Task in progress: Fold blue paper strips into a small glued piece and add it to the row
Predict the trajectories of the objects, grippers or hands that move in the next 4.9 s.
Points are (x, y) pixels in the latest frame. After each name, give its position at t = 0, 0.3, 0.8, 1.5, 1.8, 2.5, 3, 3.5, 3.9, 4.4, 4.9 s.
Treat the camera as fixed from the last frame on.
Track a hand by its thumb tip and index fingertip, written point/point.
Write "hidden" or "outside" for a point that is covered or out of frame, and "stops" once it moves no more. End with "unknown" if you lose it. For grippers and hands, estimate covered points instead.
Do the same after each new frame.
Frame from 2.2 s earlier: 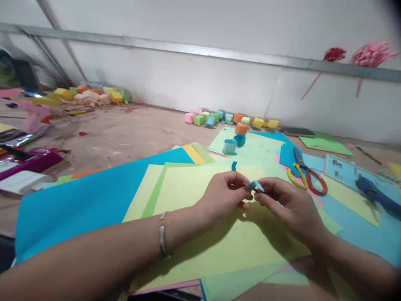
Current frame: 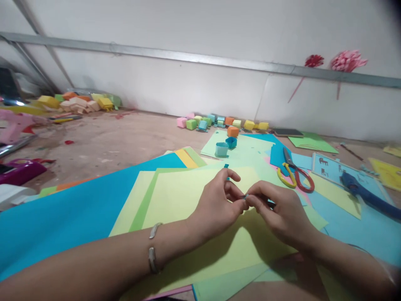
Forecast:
small light blue folded paper strip: (244, 197) (247, 198) (238, 184) (246, 196) (247, 199) (248, 200) (251, 200) (255, 206) (258, 218) (249, 191) (248, 186)
slim metal craft knife: (269, 202) (272, 200) (272, 188) (299, 201) (299, 201) (299, 201) (299, 201) (299, 201) (299, 201) (286, 199) (279, 189)
wide light blue paper strip: hidden hidden (277, 207) (277, 207) (277, 207) (277, 207) (277, 207) (277, 207) (277, 207) (277, 207) (271, 222)
left hand: (251, 203)/(239, 184) (252, 207)/(245, 192) (242, 191)/(236, 184) (246, 200)/(243, 196) (245, 205)/(246, 201) (249, 209)/(249, 200) (247, 201)/(248, 200) (259, 202)/(249, 202) (264, 218)/(251, 219) (254, 197)/(246, 200) (248, 190)/(245, 193)
right hand: (249, 195)/(248, 205) (252, 190)/(254, 201) (263, 189)/(261, 189) (255, 196)/(252, 198) (256, 198)/(253, 201) (255, 200)/(254, 204) (254, 203)/(252, 200) (257, 208)/(256, 202) (257, 213)/(256, 208) (288, 192)/(284, 195) (275, 188)/(273, 193)

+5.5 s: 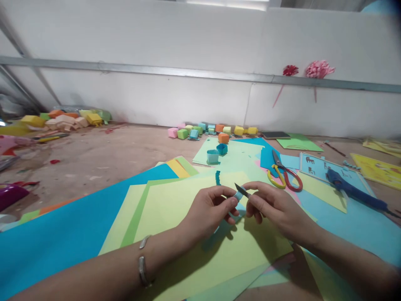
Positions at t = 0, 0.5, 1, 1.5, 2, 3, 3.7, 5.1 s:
slim metal craft knife: (254, 199) (253, 200) (259, 203) (265, 203) (257, 197) hidden hidden (266, 194)
right hand: (249, 195)/(239, 193) (246, 197)/(238, 194) (246, 199)/(240, 198) (248, 200)/(236, 193) (245, 205)/(232, 192) (245, 198)/(235, 192) (246, 202)/(234, 195) (247, 197)/(241, 182)

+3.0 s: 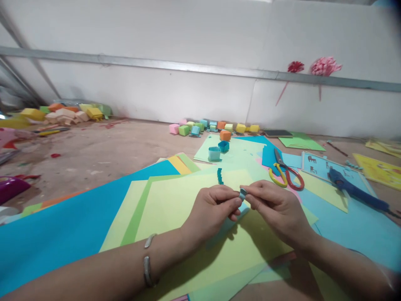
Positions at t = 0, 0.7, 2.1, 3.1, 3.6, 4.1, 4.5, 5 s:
small light blue folded paper strip: (242, 194) (245, 195) (244, 192) (234, 180) (241, 192) (241, 193) stops
slim metal craft knife: hidden hidden (269, 192) hidden hidden hidden hidden (267, 199)
left hand: (245, 200)/(247, 205) (244, 199)/(247, 202) (240, 197)/(243, 201) (242, 189)/(240, 191) (237, 197)/(245, 198) (236, 198)/(243, 199) (241, 200)/(249, 202) (246, 197)/(249, 202)
right hand: (247, 196)/(237, 189) (249, 200)/(237, 192) (250, 195)/(244, 179) (253, 189)/(241, 181) (252, 192)/(237, 186) (249, 195)/(236, 188) stops

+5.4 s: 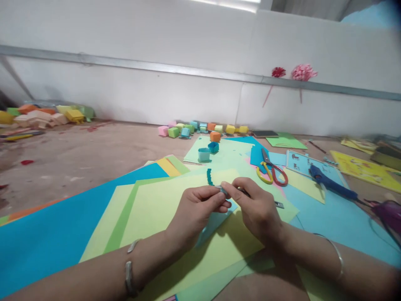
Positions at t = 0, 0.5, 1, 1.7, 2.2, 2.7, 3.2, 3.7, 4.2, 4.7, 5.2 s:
small light blue folded paper strip: (223, 191) (225, 186) (229, 189) (226, 184) (207, 166) (214, 178) (204, 169) (206, 173) (207, 177) stops
slim metal craft knife: (248, 196) (241, 190) (252, 188) (267, 186) stops
dark blue hot glue gun: (326, 181) (326, 181) (326, 181) hidden hidden (312, 141) (254, 179) (241, 179) stops
left hand: (232, 193)/(232, 195) (233, 191)/(229, 190) (235, 196)/(233, 201) (229, 191)/(224, 183) (209, 175)/(199, 169) (212, 186)/(210, 184) (196, 177)/(199, 174) (198, 180)/(202, 178) (196, 182)/(203, 180) (202, 176)/(205, 160) (201, 177)/(205, 153)
right hand: (234, 193)/(222, 184) (241, 188)/(227, 174) (246, 186)/(239, 178) (297, 162)/(286, 161) unknown

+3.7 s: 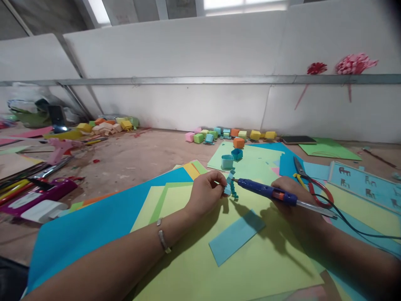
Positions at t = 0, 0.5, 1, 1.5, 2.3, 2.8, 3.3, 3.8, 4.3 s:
small light blue folded paper strip: (229, 182) (230, 186) (233, 185) (232, 185) (239, 185) (258, 203) (257, 207) (257, 209) (254, 204)
dark blue hot glue gun: (268, 192) (266, 194) (267, 195) (267, 195) (294, 171) (290, 183) (282, 185) (278, 188) (278, 180)
left hand: (221, 189)/(225, 187) (219, 191)/(226, 189) (225, 185)/(229, 168) (224, 186)/(229, 161) (233, 187)/(230, 174) (245, 211)/(252, 207) (249, 210)/(251, 213) (251, 214)/(255, 217) (250, 208)/(250, 209)
right hand: (271, 191)/(273, 195) (270, 193)/(272, 198) (274, 194)/(274, 199) (273, 194)/(273, 198) (272, 181)/(272, 188) (258, 207)/(260, 200) (259, 207)/(256, 197) (258, 210)/(254, 202) (257, 203)/(255, 197)

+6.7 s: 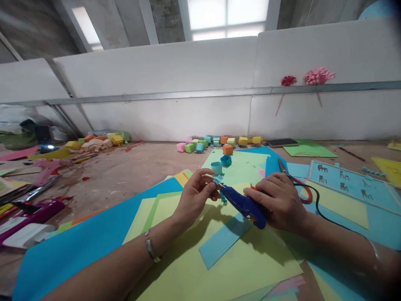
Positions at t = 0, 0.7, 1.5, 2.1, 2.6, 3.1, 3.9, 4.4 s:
small light blue folded paper strip: (217, 181) (216, 182) (216, 179) (216, 178) (219, 183) (218, 182) (221, 187) (222, 189)
dark blue hot glue gun: (244, 206) (245, 203) (243, 205) (247, 198) (244, 205) (248, 196) (250, 190) (309, 158)
left hand: (220, 182)/(214, 174) (219, 181)/(213, 170) (216, 182)/(212, 168) (219, 182)/(215, 178) (222, 189)/(222, 189) (220, 187)/(217, 188) (223, 185)/(217, 195) (227, 190)/(220, 194)
right hand: (252, 200)/(245, 192) (251, 199)/(247, 189) (254, 196)/(246, 190) (257, 193)/(250, 182) (253, 196)/(245, 192) (257, 188)/(250, 184) (255, 186)/(251, 180) (317, 160)/(313, 153)

